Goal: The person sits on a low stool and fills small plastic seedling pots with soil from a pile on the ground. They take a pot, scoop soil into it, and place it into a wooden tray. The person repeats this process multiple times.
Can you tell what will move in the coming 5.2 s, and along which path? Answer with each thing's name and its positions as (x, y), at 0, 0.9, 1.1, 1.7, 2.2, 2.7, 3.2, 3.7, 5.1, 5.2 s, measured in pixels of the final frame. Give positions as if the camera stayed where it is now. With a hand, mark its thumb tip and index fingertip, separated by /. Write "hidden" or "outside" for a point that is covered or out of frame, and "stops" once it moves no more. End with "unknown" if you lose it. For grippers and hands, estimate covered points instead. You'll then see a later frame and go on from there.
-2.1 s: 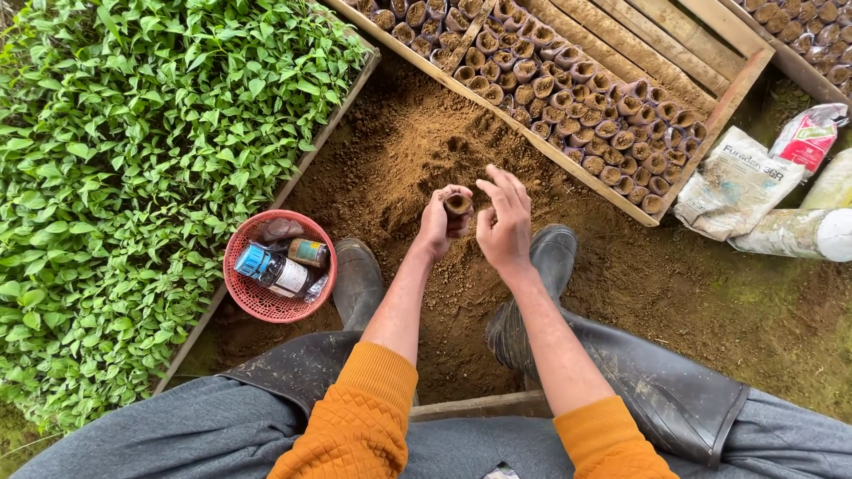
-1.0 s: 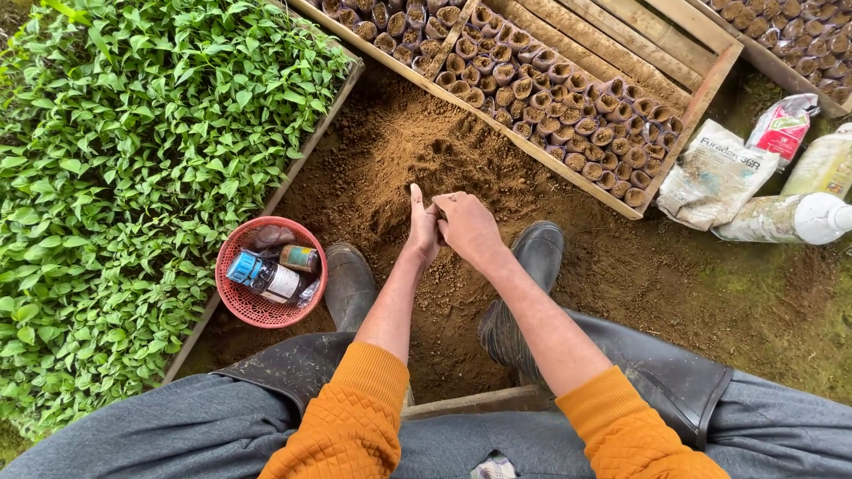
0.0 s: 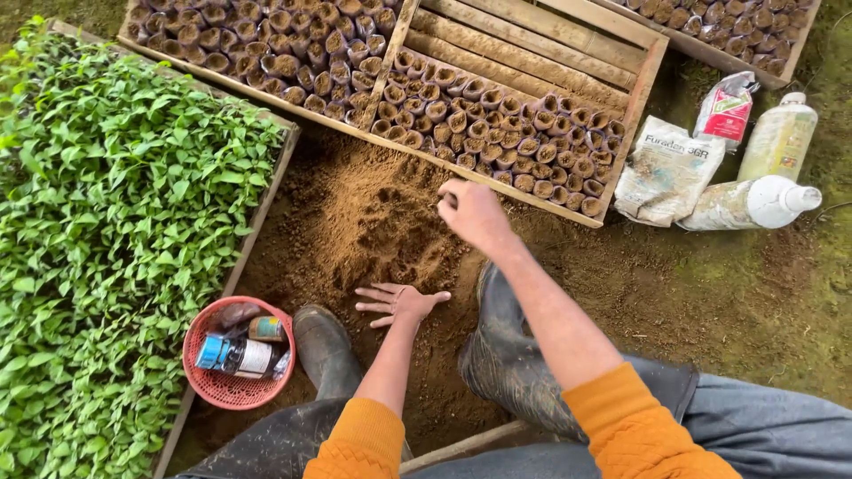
small soil-filled plastic seedling pot: (449, 201) (528, 100) (533, 103) (537, 99) hidden hidden hidden hidden hidden hidden
small translucent plastic seedling pot: hidden hidden hidden hidden hidden hidden hidden hidden (384, 235) (403, 230)
left hand: (450, 296)/(372, 284) (451, 294)/(375, 289) (451, 296)/(375, 289) (453, 294)/(374, 289) (435, 291)/(374, 285) (404, 293)/(389, 270) (385, 266)/(390, 247) (307, 262)/(325, 255) (373, 230)/(379, 231) (395, 227)/(397, 225)
right hand: (446, 208)/(438, 201) (518, 98)/(515, 92) (522, 94)/(515, 95) (533, 99)/(518, 95) (487, 216)/(482, 195) (411, 295)/(407, 269) (400, 308)/(379, 277) (402, 277)/(398, 248) (397, 242)/(393, 234) (410, 238)/(408, 230)

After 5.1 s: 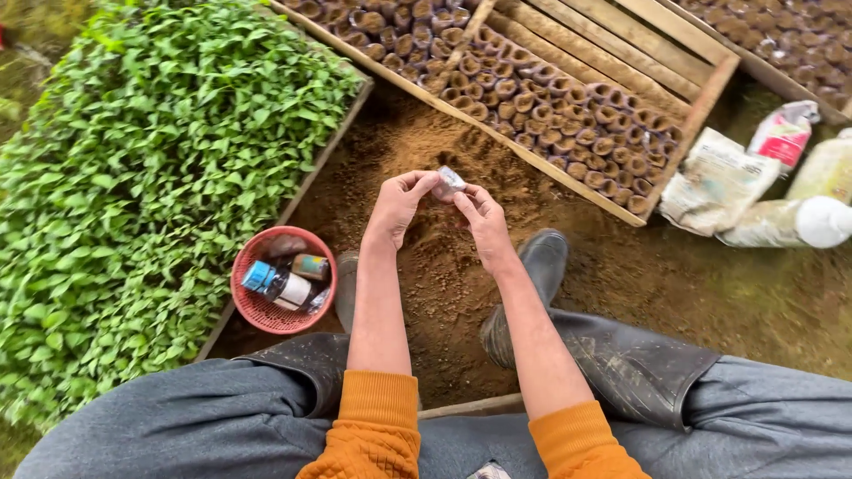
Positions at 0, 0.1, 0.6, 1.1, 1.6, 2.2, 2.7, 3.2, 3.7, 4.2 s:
small translucent plastic seedling pot: (449, 184) (468, 181) (477, 184) (483, 191) (478, 190) (473, 196) (407, 189) (436, 217) stops
left hand: (442, 175)/(446, 178) (465, 174)/(465, 174) (439, 147)/(451, 147) (490, 192)/(476, 155) (479, 187)/(433, 136) (468, 184)/(451, 159) (393, 186)/(378, 168) (453, 210)/(455, 211) (471, 232)/(462, 235) (454, 242)/(452, 238)
right hand: (458, 194)/(453, 187) (473, 190)/(471, 184) (487, 184)/(486, 187) (481, 189)/(481, 190) (485, 183)/(482, 185) (467, 194)/(471, 186) (466, 215)/(484, 200) (468, 210)/(458, 200) (475, 212)/(472, 187) (458, 215)/(452, 199)

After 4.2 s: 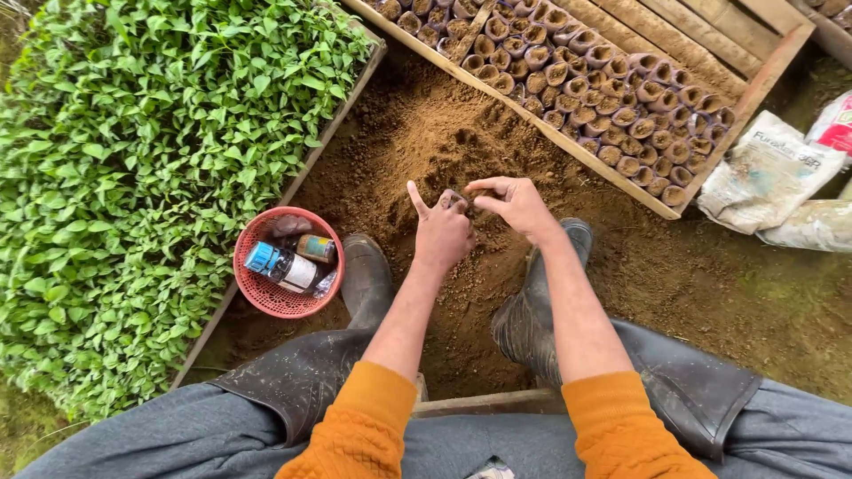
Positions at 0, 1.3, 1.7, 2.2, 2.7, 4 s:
right hand: (474, 206)/(468, 187) (459, 225)/(459, 183) (485, 196)/(483, 183) (481, 224)/(476, 206) (495, 205)/(492, 181) (491, 195)/(493, 183)

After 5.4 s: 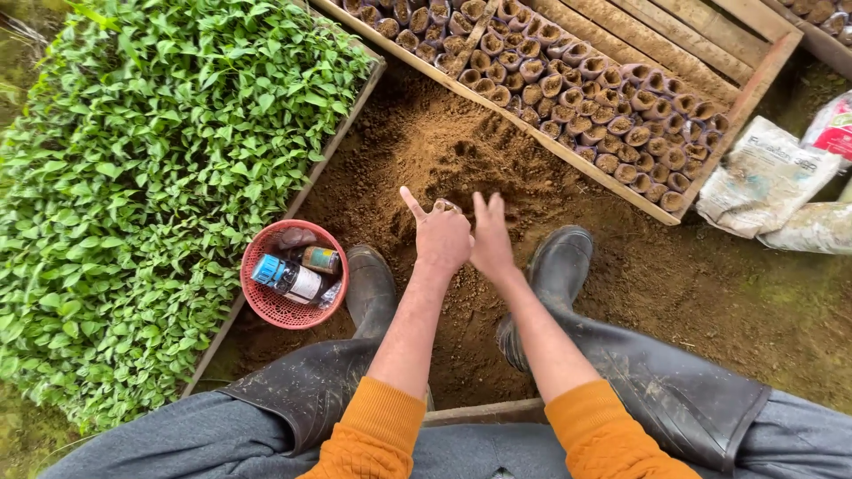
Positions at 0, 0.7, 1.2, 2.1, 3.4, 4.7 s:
small translucent plastic seedling pot: (449, 212) (464, 211) (455, 213) (461, 212) (470, 212) (451, 208)
left hand: (462, 238)/(458, 231) (475, 240)/(475, 237) (470, 236)/(466, 235) (475, 237)/(468, 237) (486, 238)/(477, 231) (467, 237)/(460, 230)
right hand: (465, 236)/(476, 191) (499, 220)/(496, 194) (485, 206)/(483, 199) (476, 219)/(472, 195) (498, 222)/(472, 207) (482, 212)/(477, 205)

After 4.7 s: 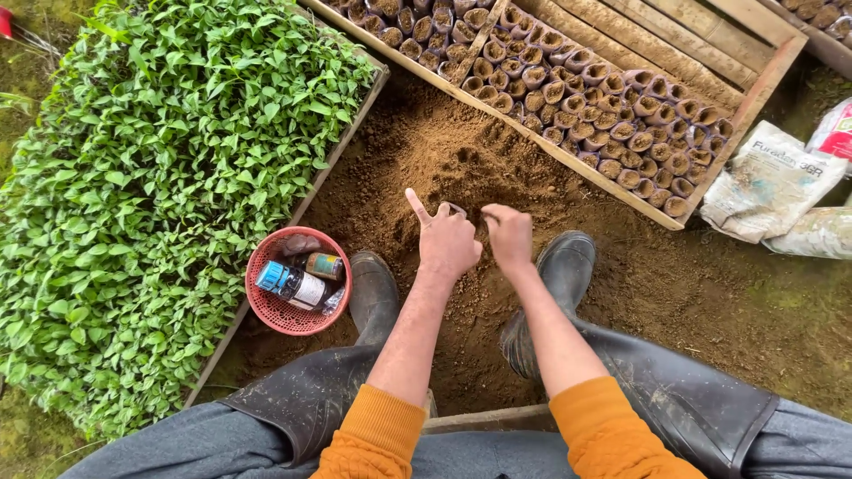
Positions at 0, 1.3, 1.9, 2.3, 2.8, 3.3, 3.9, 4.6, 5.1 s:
small translucent plastic seedling pot: (454, 214) (490, 205) (479, 220) (476, 220) (454, 223) (440, 220) (469, 216) (449, 216) (461, 216)
left hand: (470, 243)/(463, 235) (470, 195)/(491, 209) (455, 183)/(484, 202) (464, 188)/(485, 208) (437, 196)/(464, 211) (420, 196)/(450, 208) (456, 197)/(481, 208) (443, 199)/(457, 209) (452, 200)/(469, 210)
right hand: (485, 218)/(480, 211) (492, 217)/(490, 216) (486, 216)/(482, 203) (484, 211)/(481, 209) (486, 198)/(494, 187) (482, 213)/(478, 204) (506, 213)/(500, 196) (467, 224)/(480, 193) (483, 208)/(479, 197)

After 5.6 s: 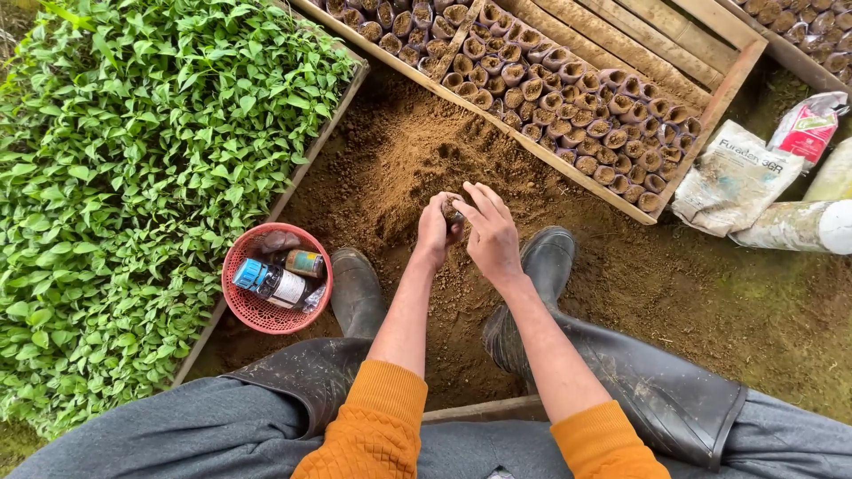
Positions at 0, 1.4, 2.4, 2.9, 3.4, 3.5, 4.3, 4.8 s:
small translucent plastic seedling pot: (453, 213) (421, 212) (455, 211) (455, 211) (449, 214) (443, 212) (453, 205) (451, 207)
left hand: (446, 194)/(462, 202) (414, 193)/(429, 202) (452, 192)/(461, 207) (454, 192)/(469, 204) (442, 196)/(457, 205) (436, 195)/(451, 205) (444, 189)/(461, 198) (447, 190)/(465, 196)
right hand: (481, 216)/(454, 205) (447, 229)/(446, 207) (477, 224)/(455, 199) (474, 221)/(449, 207) (478, 222)/(479, 194) (467, 234)/(470, 203) (470, 207)/(463, 186) (474, 214)/(454, 192)

